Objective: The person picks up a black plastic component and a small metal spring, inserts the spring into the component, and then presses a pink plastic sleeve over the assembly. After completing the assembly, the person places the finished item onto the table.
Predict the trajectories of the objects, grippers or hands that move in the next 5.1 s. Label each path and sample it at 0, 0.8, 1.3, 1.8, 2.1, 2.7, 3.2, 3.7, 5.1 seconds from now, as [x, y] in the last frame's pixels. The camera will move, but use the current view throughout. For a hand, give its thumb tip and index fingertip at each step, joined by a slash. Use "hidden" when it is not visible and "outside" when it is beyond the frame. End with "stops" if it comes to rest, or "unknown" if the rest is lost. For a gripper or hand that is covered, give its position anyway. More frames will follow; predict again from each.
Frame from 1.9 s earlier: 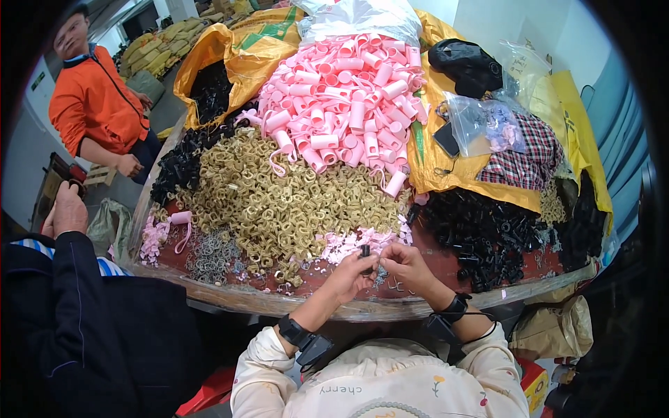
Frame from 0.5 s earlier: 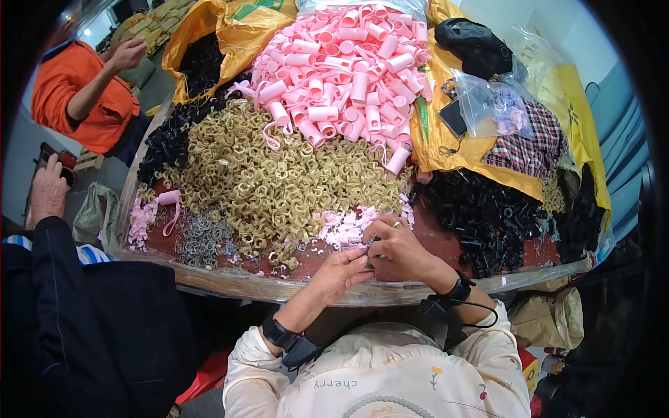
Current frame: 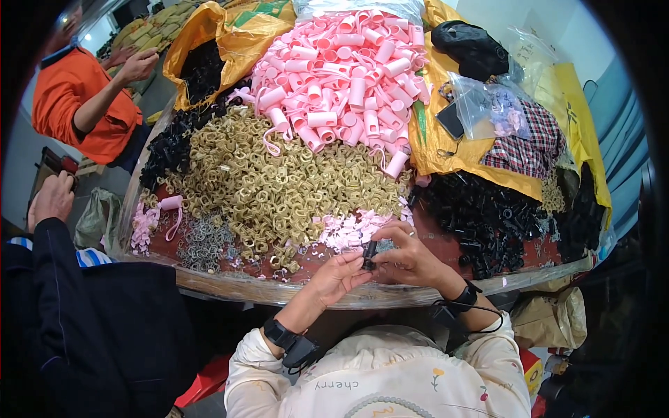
black plastic component: [369, 256] [367, 257] [374, 252] [372, 241] [367, 239] [363, 242] [362, 246] [358, 244] [366, 252]
left hand: [359, 260]/[369, 253] [359, 261]/[366, 259] [363, 256]/[370, 252] [362, 246]/[371, 242] [357, 244]/[369, 240] [351, 248]/[362, 242] [350, 253]/[358, 246] [347, 252]/[358, 245] [356, 261]/[363, 257]
right hand: [383, 270]/[379, 262] [403, 272]/[404, 265] [403, 262]/[401, 259] [385, 266]/[383, 255] [385, 249]/[386, 245] [380, 240]/[381, 247] [375, 250]/[378, 253] [375, 250]/[375, 253] [373, 263]/[378, 260]

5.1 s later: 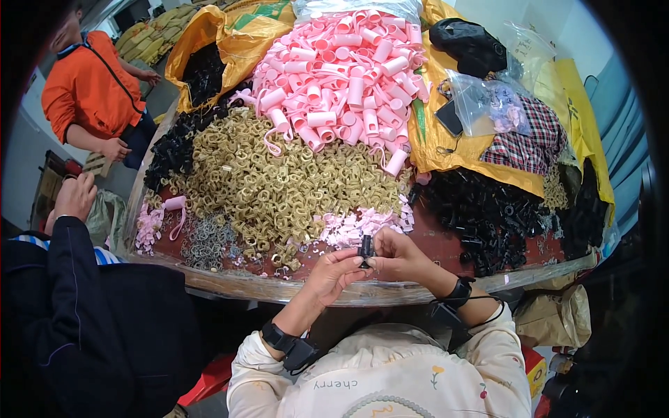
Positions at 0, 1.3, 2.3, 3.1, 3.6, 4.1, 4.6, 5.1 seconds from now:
black plastic component: [366, 250] [357, 225] [363, 253] [365, 253] [350, 232] [354, 222] [362, 228] [375, 233]
tan plastic ring: hidden [373, 225] [364, 246] [366, 246] [350, 240] [353, 230] [361, 236] [356, 231]
left hand: [357, 259]/[363, 254] [351, 233]/[357, 226] [350, 246]/[359, 247] [353, 247]/[362, 246] [346, 243]/[349, 236] [355, 237]/[352, 226] [359, 241]/[360, 232] [364, 245]/[373, 244]
right hand: [373, 260]/[378, 258] [381, 224]/[372, 221] [371, 243]/[364, 238] [368, 245]/[364, 242] [386, 234]/[387, 229] [373, 241]/[376, 239] [369, 238]/[370, 235] [377, 248]/[374, 237]

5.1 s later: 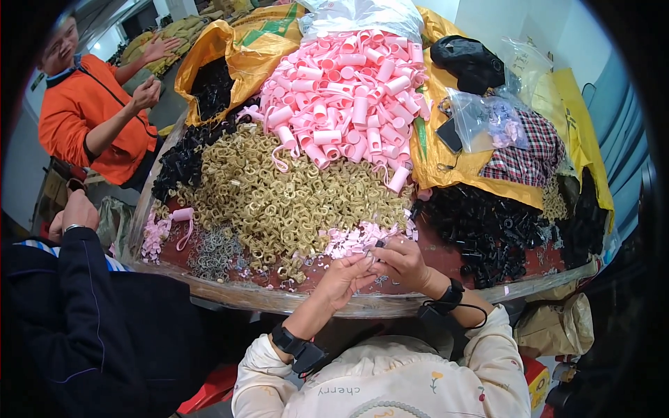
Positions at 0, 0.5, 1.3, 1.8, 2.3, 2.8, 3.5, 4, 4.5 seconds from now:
black plastic component: [377, 248] [359, 236] [355, 245] [359, 254] hidden hidden hidden hidden hidden
pink plastic sleeve with strap: [399, 180] [394, 177] [378, 242] [373, 253] [376, 267] hidden hidden hidden hidden
black plastic component: [415, 210] hidden hidden hidden hidden hidden hidden [392, 221] [351, 260]
left hand: [367, 260]/[376, 258] [357, 244]/[359, 236] [354, 245]/[356, 233] [362, 256]/[364, 243] [367, 258]/[361, 236] [412, 292]/[405, 254] [416, 211]/[415, 199] [385, 220]/[392, 215] [358, 263]/[358, 253]
right hand: [380, 262]/[377, 252] [390, 186]/[400, 181] [380, 256]/[373, 228] [376, 266]/[374, 245] [376, 284]/[370, 248] [417, 311]/[419, 280] [508, 351]/[515, 344] [417, 258]/[417, 256] [413, 249]/[415, 248]

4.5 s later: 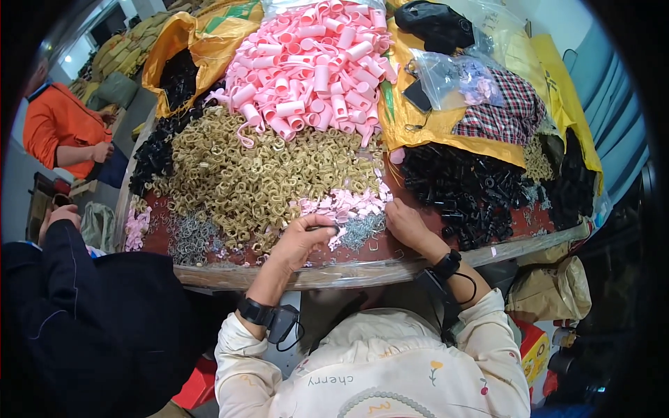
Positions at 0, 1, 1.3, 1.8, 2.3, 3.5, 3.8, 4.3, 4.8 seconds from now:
black plastic component: [322, 228] [337, 224] [334, 222] [324, 216] [326, 217] [340, 232] [344, 240] [336, 230] [341, 234]
small metal spring: hidden [354, 213] [352, 215] [343, 215] [346, 224] hidden hidden hidden hidden
left hand: [330, 231]/[330, 220] [356, 226]/[353, 219] [353, 220]/[350, 217] [344, 214]/[344, 214] [343, 213]/[345, 219] [330, 232]/[343, 230] [338, 243]/[347, 238] [327, 238]/[336, 233] [329, 238]/[343, 235]
right hand: [390, 214]/[392, 212] [360, 216]/[355, 210] [355, 215]/[351, 209] [349, 218]/[347, 214] [354, 220]/[354, 216] [348, 239]/[348, 236] [350, 246]/[353, 243] [345, 235]/[345, 230] [389, 251]/[386, 242]

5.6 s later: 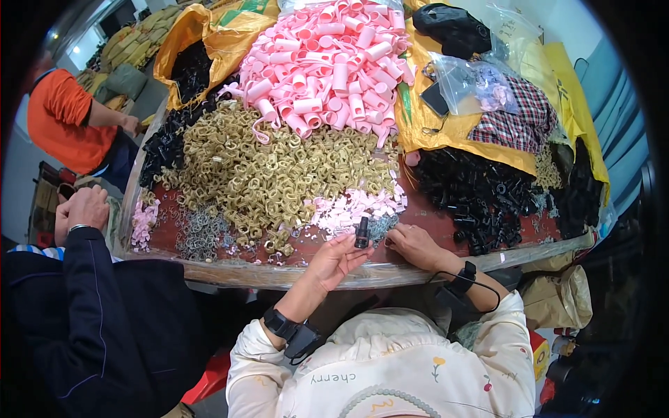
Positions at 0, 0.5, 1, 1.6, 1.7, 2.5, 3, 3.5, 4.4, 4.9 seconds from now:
black plastic component: [362, 233] [376, 230] [374, 227] [373, 225] [371, 224] [364, 218] [362, 215] [359, 216] [367, 226] [370, 226]
small metal spring: hidden hidden hidden [386, 232] [386, 231] [377, 228] [376, 227] [375, 225] [372, 228] hidden
left hand: [353, 237]/[363, 235] [366, 234]/[373, 234] [366, 230]/[372, 231] [362, 229]/[367, 230] [361, 228]/[365, 229] [354, 224]/[366, 222] [354, 223]/[363, 219] [349, 224]/[359, 221] [356, 233]/[366, 228] [358, 235]/[366, 230]
right hand: [398, 246]/[395, 241] [401, 239]/[397, 235] [397, 238]/[395, 232] [393, 231]/[393, 227] [392, 228]/[393, 225] [382, 227]/[385, 223] [379, 228]/[386, 223] [379, 227]/[381, 230] [378, 234]/[379, 230] [379, 242]/[386, 239]

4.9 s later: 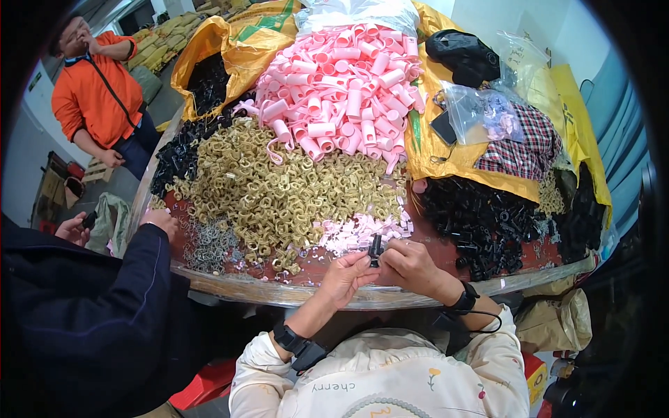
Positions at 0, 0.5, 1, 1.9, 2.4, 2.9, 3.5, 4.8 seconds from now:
black plastic component: [375, 251] [376, 255] [368, 255] [351, 230] [353, 237] [348, 232] stops
tan plastic ring: hidden hidden hidden [359, 215] [353, 242] [348, 237] stops
left hand: [364, 259]/[371, 254] [366, 262]/[372, 258] [359, 259]/[366, 256] [341, 237]/[348, 235] [344, 243]/[350, 241] [340, 243]/[345, 241] [337, 240]/[342, 239] [343, 241]/[345, 234]
right hand: [383, 266]/[390, 264] [384, 272]/[390, 269] [373, 263]/[380, 258] [372, 227]/[361, 219] [360, 243]/[347, 236] [351, 237]/[353, 235] [364, 236]/[368, 235] [359, 241]/[353, 232]

